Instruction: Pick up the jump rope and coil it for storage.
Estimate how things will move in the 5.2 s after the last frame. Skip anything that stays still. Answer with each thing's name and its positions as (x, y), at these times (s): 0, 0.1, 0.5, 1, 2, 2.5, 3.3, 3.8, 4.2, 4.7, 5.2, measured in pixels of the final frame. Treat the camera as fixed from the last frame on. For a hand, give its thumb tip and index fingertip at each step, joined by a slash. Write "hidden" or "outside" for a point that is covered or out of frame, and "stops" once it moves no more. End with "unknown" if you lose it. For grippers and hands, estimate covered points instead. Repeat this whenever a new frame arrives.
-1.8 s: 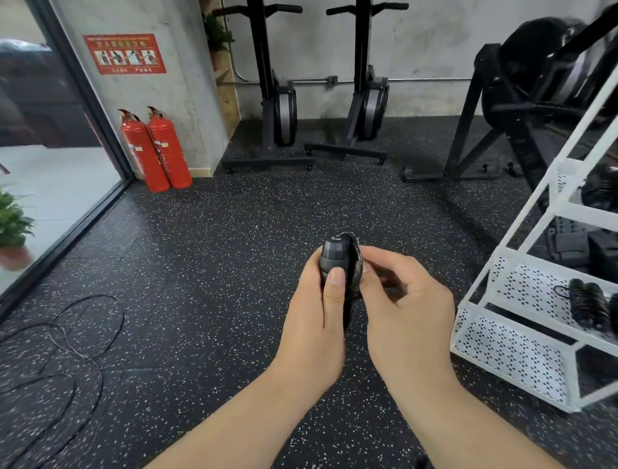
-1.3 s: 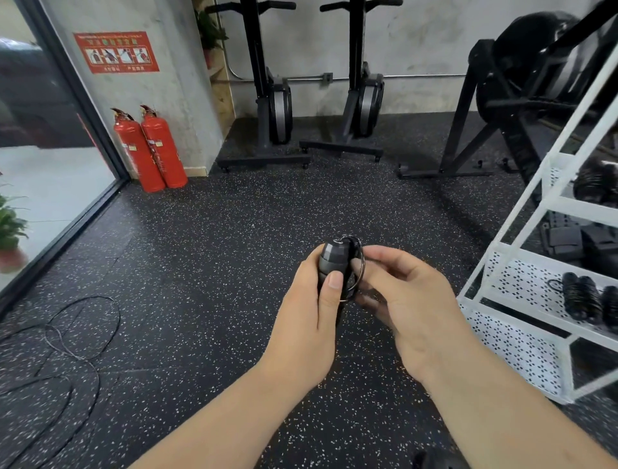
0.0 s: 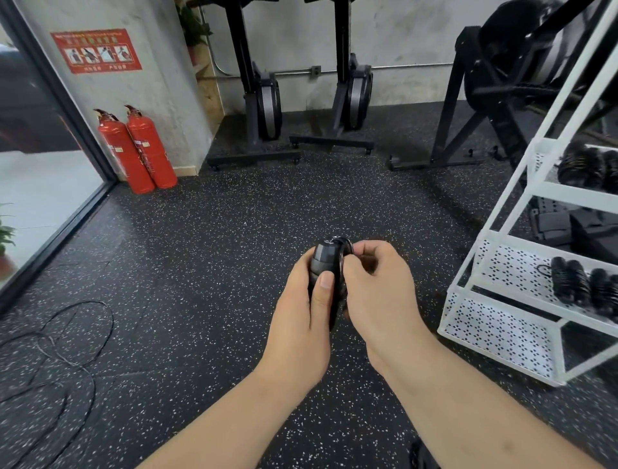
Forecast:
black jump rope: (331, 271) (331, 269) (332, 266) (328, 260) (323, 263) (285, 255) (325, 274) (333, 273) (372, 272) (410, 275) (491, 297)
left hand: (322, 273)/(331, 249) (324, 273)/(331, 248) (327, 268)/(337, 252) (323, 264)/(326, 242) (312, 262)/(325, 250) (281, 236)/(299, 254) (334, 265)/(336, 239) (352, 279)/(320, 234) (355, 254)/(343, 233) (401, 268)/(395, 263) (500, 288)/(472, 281)
right hand: (346, 255)/(347, 245) (344, 258)/(346, 247) (348, 255)/(351, 249) (346, 249)/(349, 238) (335, 246)/(340, 239) (270, 291)/(285, 318) (332, 239)/(324, 232) (352, 242)/(322, 250) (397, 223)/(364, 235) (427, 261)/(412, 266) (506, 286)/(487, 301)

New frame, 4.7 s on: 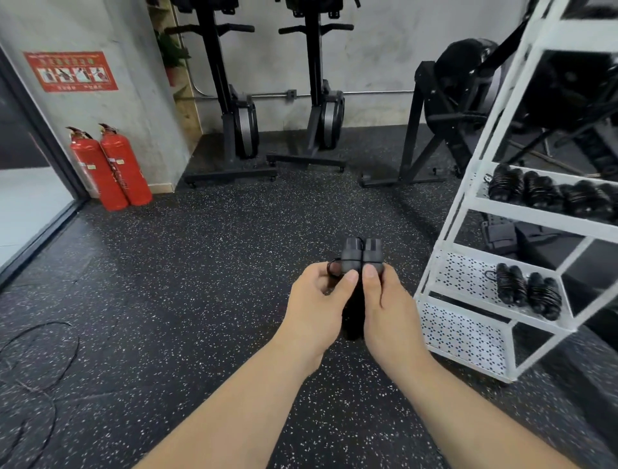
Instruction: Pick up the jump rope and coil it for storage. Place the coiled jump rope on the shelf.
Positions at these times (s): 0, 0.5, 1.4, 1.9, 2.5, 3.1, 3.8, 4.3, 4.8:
black jump rope: (358, 278) (429, 295) (516, 292) (499, 273) (491, 269) (491, 274) (488, 278) (488, 278) hidden
left hand: (350, 272)/(346, 267) (432, 287)/(415, 283) (514, 329)/(503, 298) (507, 294)/(488, 281) (498, 287)/(480, 275) (502, 297)/(485, 277) (441, 299)/(437, 263) (294, 332)/(283, 282) (75, 417)/(53, 357)
right hand: (369, 264)/(362, 270) (440, 285)/(428, 300) (533, 291)/(512, 292) (540, 307)/(540, 307) (523, 302)/(517, 300) (522, 299)/(514, 297) (467, 283)/(460, 282) (343, 314)/(344, 313) (130, 379)/(133, 376)

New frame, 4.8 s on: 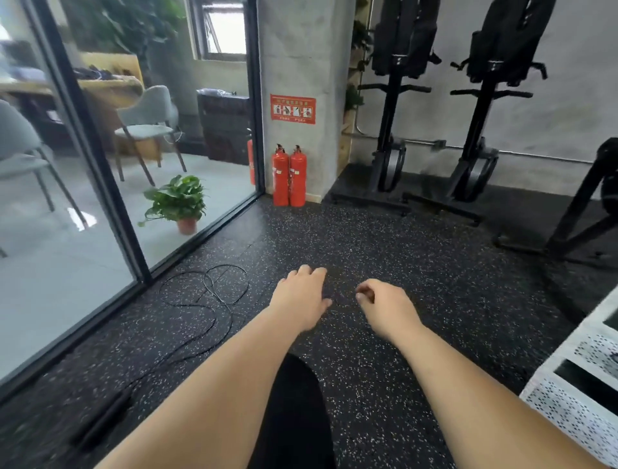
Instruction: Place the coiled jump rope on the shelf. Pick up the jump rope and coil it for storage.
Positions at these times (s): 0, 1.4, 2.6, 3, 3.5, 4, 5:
black jump rope: (159, 363) (159, 363) (142, 397) (179, 341) (287, 259) (422, 213) (414, 287)
left hand: (329, 299)/(322, 267) (127, 393)/(115, 383) (135, 406)/(114, 403) (170, 346)/(152, 340) (280, 266)/(263, 245) (435, 229)/(405, 185) (426, 292)/(410, 260)
right hand: (359, 291)/(357, 292) (152, 358)/(155, 358) (155, 385)/(157, 385) (187, 342)/(193, 330) (281, 247)/(293, 247) (442, 205)/(435, 198) (434, 278)/(434, 269)

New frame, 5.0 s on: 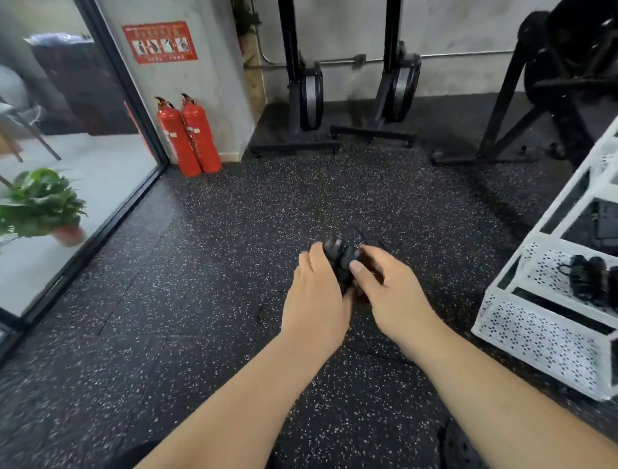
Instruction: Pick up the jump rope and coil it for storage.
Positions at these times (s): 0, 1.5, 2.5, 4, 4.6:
black jump rope: (342, 263) (352, 267) (325, 249) (349, 285) (338, 274)
left hand: (350, 283)/(321, 242) (355, 289)/(356, 262) (343, 268)/(339, 245) (368, 284)/(368, 271) (358, 270)/(355, 254)
right hand: (356, 263)/(356, 245) (374, 252)/(360, 241) (365, 263)/(364, 276) (364, 266)/(359, 272) (372, 257)/(375, 274)

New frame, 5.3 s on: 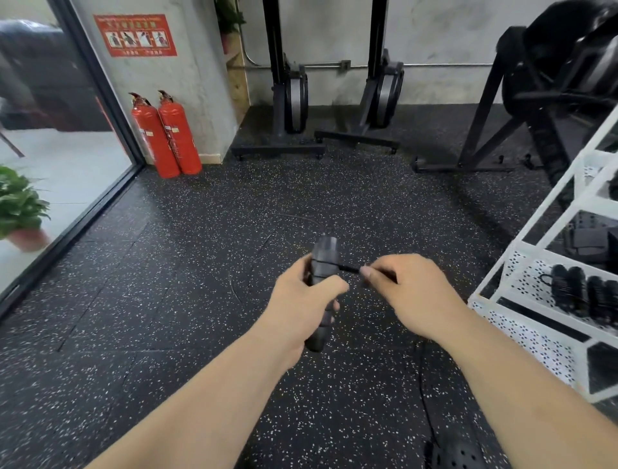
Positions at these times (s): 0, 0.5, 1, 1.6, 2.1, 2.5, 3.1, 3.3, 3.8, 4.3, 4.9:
black jump rope: (323, 288) (296, 273) (322, 289) (337, 296) (333, 293) (297, 272) (321, 274) (330, 279) (318, 272) (304, 265) (352, 252)
left hand: (345, 285)/(341, 268) (315, 263)/(310, 247) (344, 279)/(343, 261) (360, 288)/(361, 272) (358, 285)/(354, 266) (318, 260)/(314, 242) (329, 296)/(327, 276) (327, 306)/(338, 258) (342, 247)/(336, 239) (316, 235)/(312, 245) (352, 264)/(302, 241)
right hand: (363, 267)/(369, 289) (378, 261)/(380, 280) (358, 277)/(363, 292) (359, 274)/(356, 278) (366, 272)/(371, 288) (372, 275)/(367, 282) (379, 262)/(384, 254) (379, 245)/(366, 225) (359, 242)/(345, 241) (331, 269)/(318, 264) (370, 250)/(358, 256)

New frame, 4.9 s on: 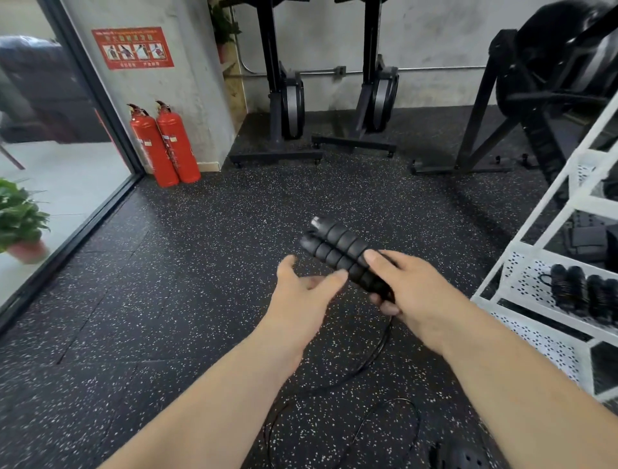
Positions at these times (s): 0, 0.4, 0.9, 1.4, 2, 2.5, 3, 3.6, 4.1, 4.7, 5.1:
black jump rope: (349, 257) (353, 308) (358, 304) (363, 307) (321, 266) (310, 273) (377, 324) (360, 284) (313, 277) (366, 344) (396, 339)
left hand: (349, 270)/(298, 248) (342, 316)/(342, 273) (363, 323)/(351, 274) (380, 334)/(354, 282) (336, 282)/(315, 262) (318, 286)/(296, 263) (381, 349)/(367, 298) (357, 307)/(353, 259) (308, 295)/(293, 278) (351, 351)/(345, 322) (387, 367)/(380, 321)
right hand: (367, 255)/(355, 261) (350, 284)/(349, 310) (367, 261)/(363, 294) (368, 255)/(353, 297) (365, 277)/(364, 295) (343, 299)/(351, 303) (384, 292)/(388, 290) (376, 274)/(380, 305) (328, 319)/(331, 347) (363, 328)/(372, 319) (396, 293)/(402, 299)

